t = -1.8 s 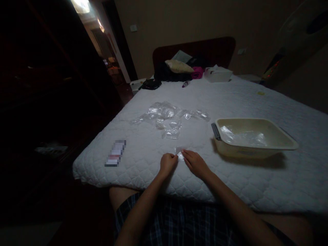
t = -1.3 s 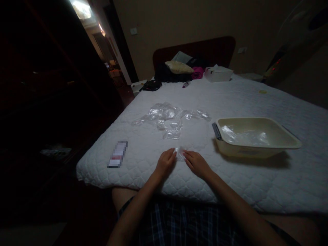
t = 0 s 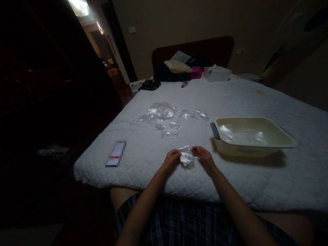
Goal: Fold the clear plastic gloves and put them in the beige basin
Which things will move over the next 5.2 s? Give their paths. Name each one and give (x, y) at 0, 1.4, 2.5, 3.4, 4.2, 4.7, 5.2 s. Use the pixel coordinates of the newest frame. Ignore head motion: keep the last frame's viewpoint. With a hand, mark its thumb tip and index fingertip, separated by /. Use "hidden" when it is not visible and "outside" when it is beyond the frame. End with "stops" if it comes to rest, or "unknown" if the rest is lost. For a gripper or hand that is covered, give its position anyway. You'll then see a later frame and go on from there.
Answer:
clear plastic glove: (186, 156) (221, 139) (244, 138) (248, 137) hidden hidden hidden
left hand: (181, 154)/(179, 156) (182, 153)/(182, 155) (182, 154)/(182, 156) (181, 154)/(182, 156) (175, 152)/(176, 154) (163, 146)/(163, 143) (163, 146)/(163, 143)
right hand: (197, 148)/(193, 148) (227, 138)/(226, 137) (252, 138)/(246, 135) (249, 133)/(246, 131) (184, 147)/(182, 142) (185, 147)/(182, 142) (177, 144)/(174, 136)

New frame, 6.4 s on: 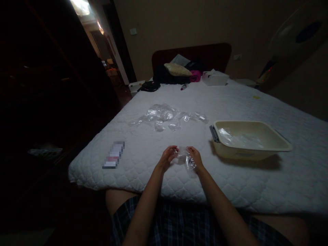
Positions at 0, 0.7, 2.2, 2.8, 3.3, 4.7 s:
clear plastic glove: (184, 158) (176, 156) (176, 154) (179, 154) (182, 159) (181, 163)

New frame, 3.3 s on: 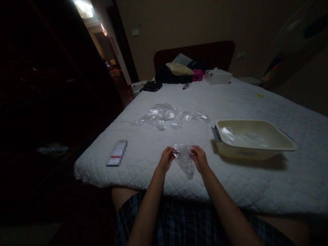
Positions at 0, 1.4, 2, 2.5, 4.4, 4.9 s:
clear plastic glove: (184, 158) (183, 162) (189, 154) (186, 153) (180, 166) (183, 169)
left hand: (173, 148)/(173, 150) (177, 152)/(176, 151) (169, 146)/(176, 147) (180, 155)/(178, 147) unknown
right hand: (194, 146)/(192, 148) (188, 150)/(186, 151) (196, 147)/(194, 149) (194, 148)/(194, 148) (193, 149)/(188, 147) (189, 157)/(187, 147)

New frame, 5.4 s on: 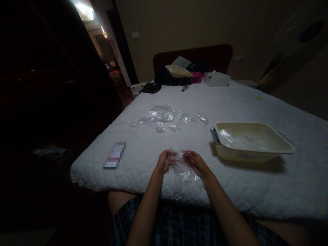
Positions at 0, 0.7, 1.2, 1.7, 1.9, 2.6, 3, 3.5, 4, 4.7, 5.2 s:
clear plastic glove: (182, 172) (179, 171) (177, 171) (178, 170) (178, 167) (180, 167) (181, 167) (180, 166) (181, 166) (179, 165) (182, 165)
left hand: (170, 150)/(172, 151) (168, 149)/(167, 149) (167, 150)/(167, 147) (166, 147)/(167, 149) (166, 147)/(167, 149) (167, 148)/(166, 149) (168, 147)/(165, 151) (166, 148)/(164, 154) (166, 151)/(164, 154) (157, 152)/(155, 155) (170, 172)/(167, 169)
right hand: (188, 155)/(186, 152) (188, 152)/(187, 150) (185, 149)/(184, 152) (185, 147)/(184, 149) (186, 147)/(186, 148) (187, 145)/(188, 147) (187, 146)/(191, 147) (187, 146)/(191, 147) (188, 146)/(191, 148) (188, 149)/(191, 148) (194, 146)/(196, 146)

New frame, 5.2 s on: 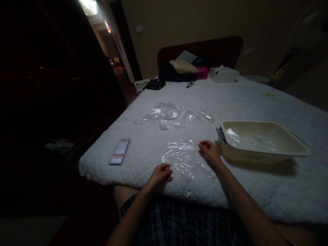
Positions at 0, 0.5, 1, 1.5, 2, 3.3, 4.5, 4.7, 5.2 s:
left hand: (173, 169)/(171, 166) (175, 162)/(173, 162) (174, 163)/(171, 161) (168, 171)/(166, 169) (173, 158)/(175, 153) (175, 154)/(176, 152) (153, 148)/(155, 148) (155, 149)/(157, 148) (168, 155)/(169, 151)
right hand: (198, 144)/(200, 144) (197, 153)/(194, 151) (196, 153)/(194, 151) (197, 151)/(196, 149) (199, 180)/(197, 178) (209, 183)/(209, 182) (166, 169)/(164, 170) (165, 165)/(164, 166) (175, 152)/(176, 153)

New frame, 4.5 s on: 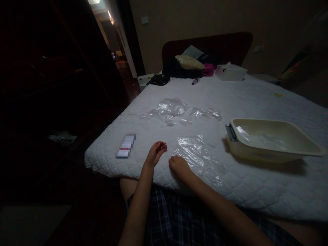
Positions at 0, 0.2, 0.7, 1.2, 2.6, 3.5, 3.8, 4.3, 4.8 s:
clear plastic glove: (196, 156) (196, 156) (194, 162) (193, 163) (195, 158) (194, 156) (193, 154) (191, 157) (191, 157)
left hand: (161, 143)/(162, 143) (163, 145)/(164, 144) (175, 151)/(176, 147) (177, 149)/(175, 150) (176, 149)/(175, 149) (177, 162)/(182, 160) (182, 162)/(182, 160) (182, 159)/(181, 161) (181, 165)/(185, 160)
right hand: (173, 164)/(171, 165) (173, 161)/(172, 161) (184, 148)/(185, 148) (190, 147)/(188, 146) (183, 185)/(182, 185) (191, 167)/(189, 167) (192, 161)/(190, 162) (190, 149)/(190, 147) (192, 151)/(190, 150)

